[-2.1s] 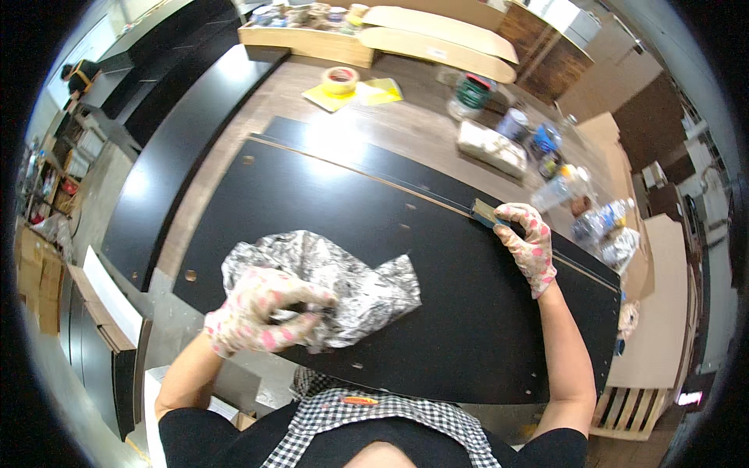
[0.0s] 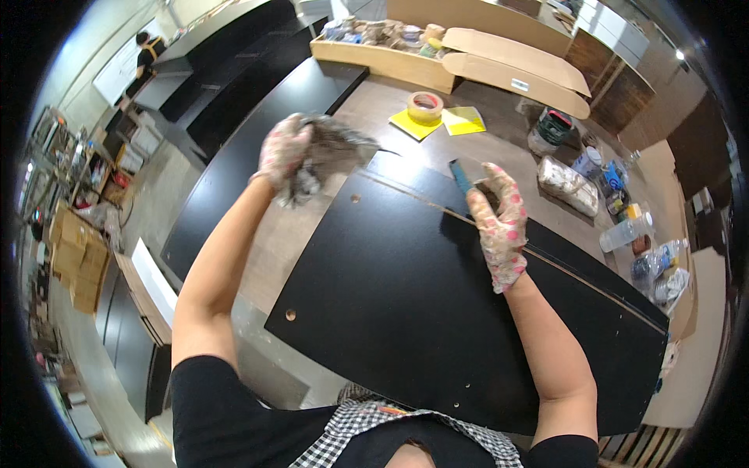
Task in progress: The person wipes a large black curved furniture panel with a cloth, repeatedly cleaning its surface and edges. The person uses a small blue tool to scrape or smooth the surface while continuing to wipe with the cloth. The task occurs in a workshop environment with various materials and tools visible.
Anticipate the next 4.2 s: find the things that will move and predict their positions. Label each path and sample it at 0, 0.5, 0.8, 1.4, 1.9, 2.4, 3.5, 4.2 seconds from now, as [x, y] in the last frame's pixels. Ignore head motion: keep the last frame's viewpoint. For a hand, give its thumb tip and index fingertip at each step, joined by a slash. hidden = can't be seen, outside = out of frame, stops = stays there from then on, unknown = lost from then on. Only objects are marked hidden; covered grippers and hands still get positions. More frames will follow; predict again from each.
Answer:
gray and white patterned cloth: [316, 154] [294, 244] [314, 248] [308, 257] [322, 231] [323, 229] [331, 257] [524, 297]
small blue scraper tool: [466, 183] [462, 180] [462, 177] [462, 177] [406, 178] [404, 179] [606, 280] [649, 317]
left hand: [333, 138]/[329, 133] [313, 223]/[311, 214] [313, 233]/[303, 225] [314, 265]/[319, 236] [355, 262]/[351, 248] [359, 261]/[351, 247] [377, 236]/[359, 238] [535, 345]/[527, 334]
right hand: [469, 196]/[483, 170] [469, 191]/[484, 166] [470, 187]/[482, 162] [470, 189]/[481, 166] [412, 189]/[413, 173] [400, 188]/[401, 169] [603, 295]/[607, 279] [646, 326]/[650, 315]

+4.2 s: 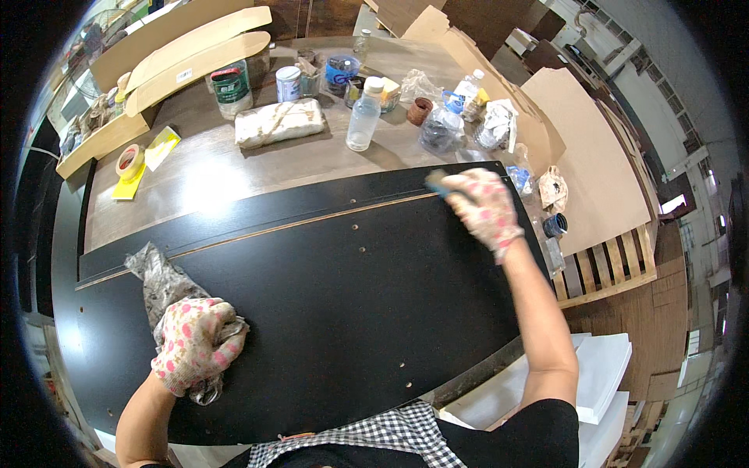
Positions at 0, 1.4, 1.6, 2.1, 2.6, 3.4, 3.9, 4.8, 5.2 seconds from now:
gray and white patterned cloth: [181, 307] [203, 305] [205, 311] [117, 397] [120, 395] [120, 394] [120, 393] [270, 314] [320, 274]
small blue scraper tool: [442, 185] [499, 178] [443, 188] [138, 259] [113, 265] [224, 247] [83, 285] [496, 186] [500, 185]
left hand: [242, 337]/[226, 332] [269, 336]/[254, 326] [271, 344]/[258, 327] [159, 400]/[154, 404] [166, 414]/[158, 404] [166, 405]/[156, 404] [165, 407]/[157, 401] [336, 313]/[318, 317] [385, 288]/[368, 288]
right hand: [446, 197]/[443, 182] [501, 185]/[504, 175] [444, 197]/[447, 183] [141, 270]/[141, 251] [122, 275]/[115, 260] [236, 258]/[223, 241] [88, 289]/[84, 285] [501, 194]/[493, 183] [501, 193]/[492, 182]

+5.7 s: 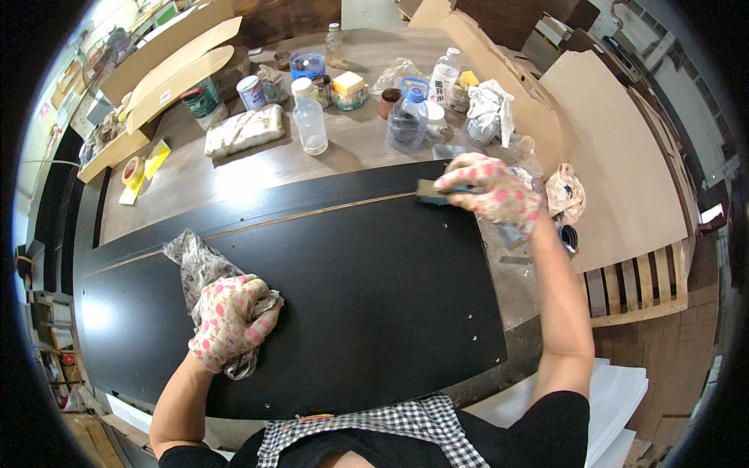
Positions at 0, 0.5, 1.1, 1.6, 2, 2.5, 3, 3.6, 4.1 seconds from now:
gray and white patterned cloth: [218, 283] [227, 281] [284, 277] [377, 195] [116, 276] [107, 285] [476, 267] [323, 212] [335, 208]
small blue scraper tool: [438, 192] [466, 181] [506, 294] [464, 331] [520, 280] [519, 271] [568, 284] [458, 188] [521, 387]
left hand: [277, 309]/[263, 307] [289, 308]/[275, 303] [320, 332]/[325, 285] [403, 237]/[411, 194] [132, 275]/[122, 251] [125, 280]/[112, 258] [467, 337]/[496, 294] [341, 233]/[332, 189] [361, 226]/[354, 177]
right hand: [454, 202]/[442, 189] [482, 194]/[475, 176] [520, 321]/[515, 285] [485, 354]/[470, 317] [539, 294]/[532, 267] [538, 284]/[533, 261] [561, 312]/[568, 286] [459, 204]/[463, 185] [520, 399]/[530, 383]

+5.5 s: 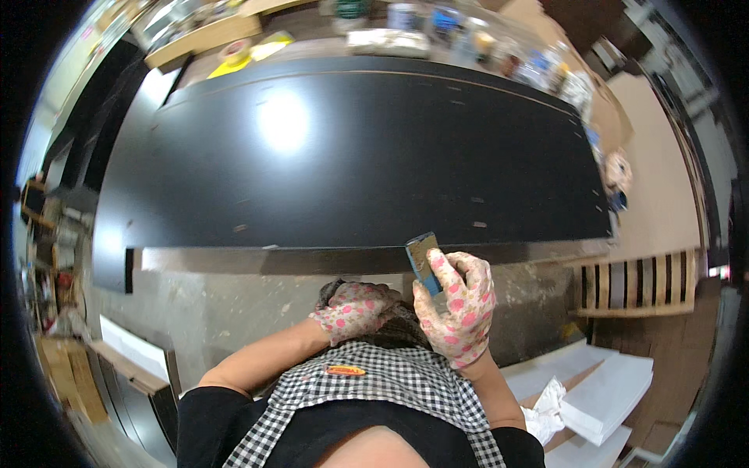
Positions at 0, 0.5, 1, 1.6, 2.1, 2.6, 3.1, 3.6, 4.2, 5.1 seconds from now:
gray and white patterned cloth: [357, 298] [261, 324] [277, 300] [387, 298] [384, 292] [302, 296] [298, 288] [304, 292] [314, 299] [387, 301]
small blue scraper tool: [426, 262] [139, 252] [284, 248] [547, 249] [548, 252] [288, 266] [299, 275] [294, 270] [313, 269] [505, 254]
left hand: [386, 316]/[394, 302] [281, 319]/[281, 301] [284, 311]/[289, 292] [397, 312]/[400, 291] [402, 307]/[404, 288] [336, 304]/[342, 293] [331, 305]/[336, 290] [336, 311]/[338, 295] [329, 316]/[340, 294] [399, 316]/[407, 295]
right hand: [424, 286]/[434, 252] [150, 267]/[139, 247] [297, 281]/[287, 246] [540, 263]/[555, 242] [539, 266]/[557, 240] [310, 292]/[287, 261] [318, 303]/[296, 269] [311, 294]/[286, 263] [330, 290]/[301, 257] [499, 276]/[515, 251]

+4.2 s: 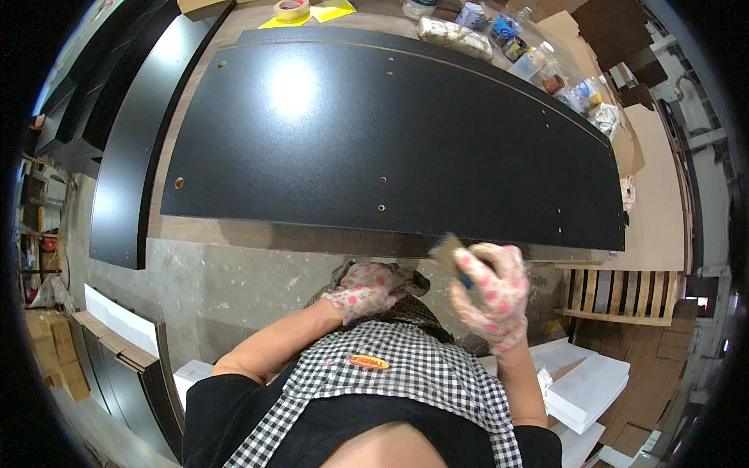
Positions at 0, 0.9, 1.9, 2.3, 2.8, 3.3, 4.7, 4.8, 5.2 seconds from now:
gray and white patterned cloth: [380, 281] [450, 285] [589, 229] [234, 132] [553, 180] [599, 181] [201, 243] [198, 265] [253, 338]
small blue scraper tool: [453, 257] [560, 254] [629, 257] [618, 216] [620, 221] [627, 283] [425, 267] [448, 280] [527, 282]
black furniture panel with groove: [396, 138] [396, 138] [396, 138] [396, 138] [396, 138] [396, 138] [394, 119] [397, 133] [426, 172]
left hand: [398, 298]/[406, 277] [460, 300]/[464, 281] [593, 260]/[607, 234] [244, 148]/[223, 118] [546, 199]/[552, 168] [609, 207]/[614, 190] [175, 197]/[178, 191] [180, 227]/[181, 217] [238, 274]/[243, 257]
right hand: [456, 276]/[458, 246] [552, 271]/[569, 253] [629, 274]/[634, 264] [621, 228]/[623, 216] [623, 232]/[624, 221] [630, 295]/[630, 286] [458, 287]/[430, 245] [479, 301]/[458, 260] [549, 307]/[533, 261]

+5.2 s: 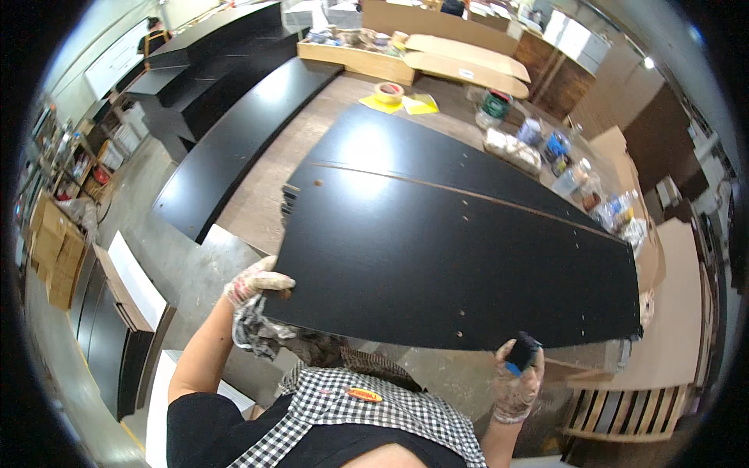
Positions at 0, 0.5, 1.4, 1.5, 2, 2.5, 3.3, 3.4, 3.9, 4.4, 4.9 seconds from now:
gray and white patterned cloth: [275, 336] [219, 334] [181, 319] [183, 311] [192, 267] [183, 264] [160, 274] [176, 283] [249, 277] [253, 258] [242, 200]
small blue scraper tool: [521, 353] [465, 306] [215, 171] [219, 167] [213, 174] [236, 207] [298, 261] [328, 244] [289, 198] [318, 218] [436, 265]
black furniture panel with groove: [462, 263] [390, 220] [208, 183] [214, 177] [232, 140] stops
left hand: [289, 280]/[296, 272] [214, 278]/[225, 270] [158, 289]/[158, 284] [163, 279]/[164, 278] [186, 230]/[191, 238] [186, 226]/[190, 239] [180, 237]/[179, 251] [193, 240]/[195, 248] [274, 243]/[279, 255] [283, 234]/[283, 245] [246, 154]/[257, 140]
right hand: [535, 376]/[530, 339] [465, 335]/[483, 283] [220, 171]/[220, 160] [222, 167]/[223, 159] [216, 179]/[219, 169] [240, 215]/[244, 201] [300, 280]/[309, 252] [326, 266]/[335, 236] [299, 221]/[297, 198] [316, 246]/[322, 219] [422, 269]/[439, 257]

